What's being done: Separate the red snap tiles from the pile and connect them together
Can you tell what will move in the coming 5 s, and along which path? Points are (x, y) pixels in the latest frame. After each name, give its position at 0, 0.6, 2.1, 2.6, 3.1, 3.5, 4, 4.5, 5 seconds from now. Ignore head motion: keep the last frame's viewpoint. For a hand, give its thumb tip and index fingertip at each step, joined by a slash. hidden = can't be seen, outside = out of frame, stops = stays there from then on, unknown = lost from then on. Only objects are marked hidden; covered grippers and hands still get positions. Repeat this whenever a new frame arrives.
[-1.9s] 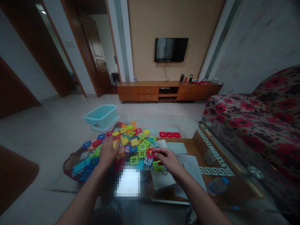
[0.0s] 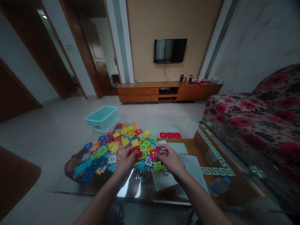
red snap tile: (154, 154) (152, 155) (151, 157) (148, 158) stops
red snap tile: (136, 152) (140, 153) (148, 155) (146, 158) stops
left hand: (139, 150)/(136, 152) (140, 149)/(141, 144) (152, 165)/(149, 148) (149, 164)/(149, 151) (148, 166)/(150, 151) (149, 167)/(150, 152) (151, 169)/(150, 151) (147, 167)/(150, 154) (146, 168)/(151, 155)
right hand: (156, 155)/(156, 148) (156, 154)/(154, 149) (153, 156)/(152, 153) (149, 155)/(148, 156) (148, 161)/(147, 155) (148, 163)/(147, 156) (148, 163)/(147, 157) (147, 165)/(148, 157) (148, 166)/(148, 157)

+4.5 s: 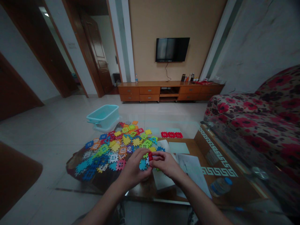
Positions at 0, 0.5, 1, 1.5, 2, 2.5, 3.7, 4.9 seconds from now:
red snap tile: (151, 157) (150, 157) (146, 152) (146, 151) (147, 151) (147, 151) (148, 151) (188, 134)
red snap tile: (150, 156) (150, 156) (145, 152) (146, 151) (146, 151) (146, 151) (147, 151) (188, 135)
left hand: (149, 166)/(152, 153) (147, 167)/(153, 154) (146, 158)/(144, 149) (147, 155)/(143, 147) (147, 155)/(143, 147) (147, 155)/(143, 147) (149, 156)/(144, 147) (161, 216)/(158, 207)
right hand: (149, 164)/(150, 155) (149, 165)/(150, 156) (152, 153)/(153, 151) (150, 156)/(151, 155) (151, 155)/(152, 154) (151, 155)/(152, 155) (152, 154)/(153, 154) (192, 138)/(193, 139)

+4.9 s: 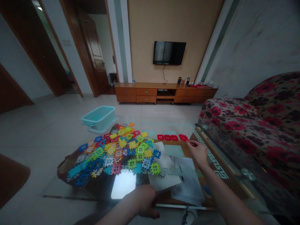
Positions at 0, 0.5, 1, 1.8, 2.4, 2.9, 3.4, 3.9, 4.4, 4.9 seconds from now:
left hand: (156, 221)/(153, 212) (152, 206)/(155, 204) (158, 211)/(155, 205) (159, 210)/(154, 205) (159, 209)/(155, 205) (160, 211)/(155, 204) (158, 211)/(155, 203) stops

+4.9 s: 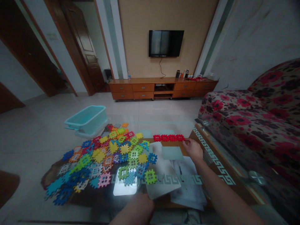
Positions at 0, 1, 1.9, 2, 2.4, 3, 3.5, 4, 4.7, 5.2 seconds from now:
red snap tile: (84, 151) (84, 151) (84, 151) (84, 151) (84, 151) hidden hidden (87, 151) (114, 152) (138, 169)
left hand: outside/(150, 217) outside/(149, 219) (150, 219)/(147, 213) (143, 196)/(141, 194) (107, 156)/(105, 152) (98, 155)/(88, 149) (98, 152)/(90, 147) (92, 153)/(91, 150) (115, 151)/(112, 143) (135, 165)/(134, 163)
right hand: (184, 142)/(185, 141) (184, 142)/(185, 141) (191, 147)/(192, 144) (189, 147)/(188, 144) (165, 156)/(161, 162) (147, 178)/(149, 182) (147, 178)/(149, 180) (147, 177)/(148, 180) (146, 179)/(145, 179) (142, 177)/(142, 166)

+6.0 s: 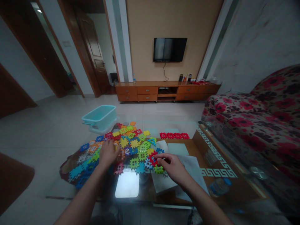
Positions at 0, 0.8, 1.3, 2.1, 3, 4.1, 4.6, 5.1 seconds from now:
red snap tile: (154, 158) (154, 159) (155, 157) (166, 154) (159, 158) (153, 164) stops
red snap tile: hidden hidden hidden (144, 155) (153, 160) (152, 164) (153, 165) (153, 166)
left hand: (119, 145)/(115, 141) (117, 147)/(114, 143) (120, 141)/(120, 139) (148, 156)/(141, 154) (153, 161)/(156, 154) (152, 162)/(149, 157) (154, 164)/(150, 158) (155, 165)/(151, 159)
right hand: (158, 159)/(153, 159) (157, 157)/(154, 160) (158, 158)/(155, 158) (165, 152)/(166, 151) (161, 157)/(160, 153) (158, 168)/(154, 151) (155, 172)/(151, 155) (155, 174)/(151, 157)

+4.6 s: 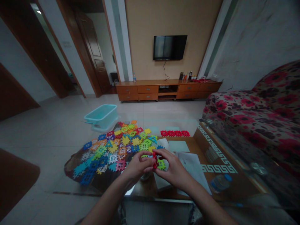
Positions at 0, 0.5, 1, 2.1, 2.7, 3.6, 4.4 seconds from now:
red snap tile: (155, 161) (155, 161) (155, 162) (151, 156) (149, 152) (150, 152) (151, 150)
red snap tile: (154, 161) (154, 161) (154, 163) (150, 156) (148, 152) (149, 152) (150, 151)
left hand: (155, 160)/(151, 155) (156, 161)/(152, 155) (154, 158)/(152, 155) (149, 152)/(148, 150) (146, 148)/(148, 144) (146, 148)/(147, 145) (143, 146)/(146, 141)
right hand: (156, 168)/(152, 152) (156, 169)/(152, 154) (157, 170)/(151, 155) (154, 165)/(156, 147) (153, 159)/(154, 158) (154, 158)/(154, 157) (156, 155)/(156, 156)

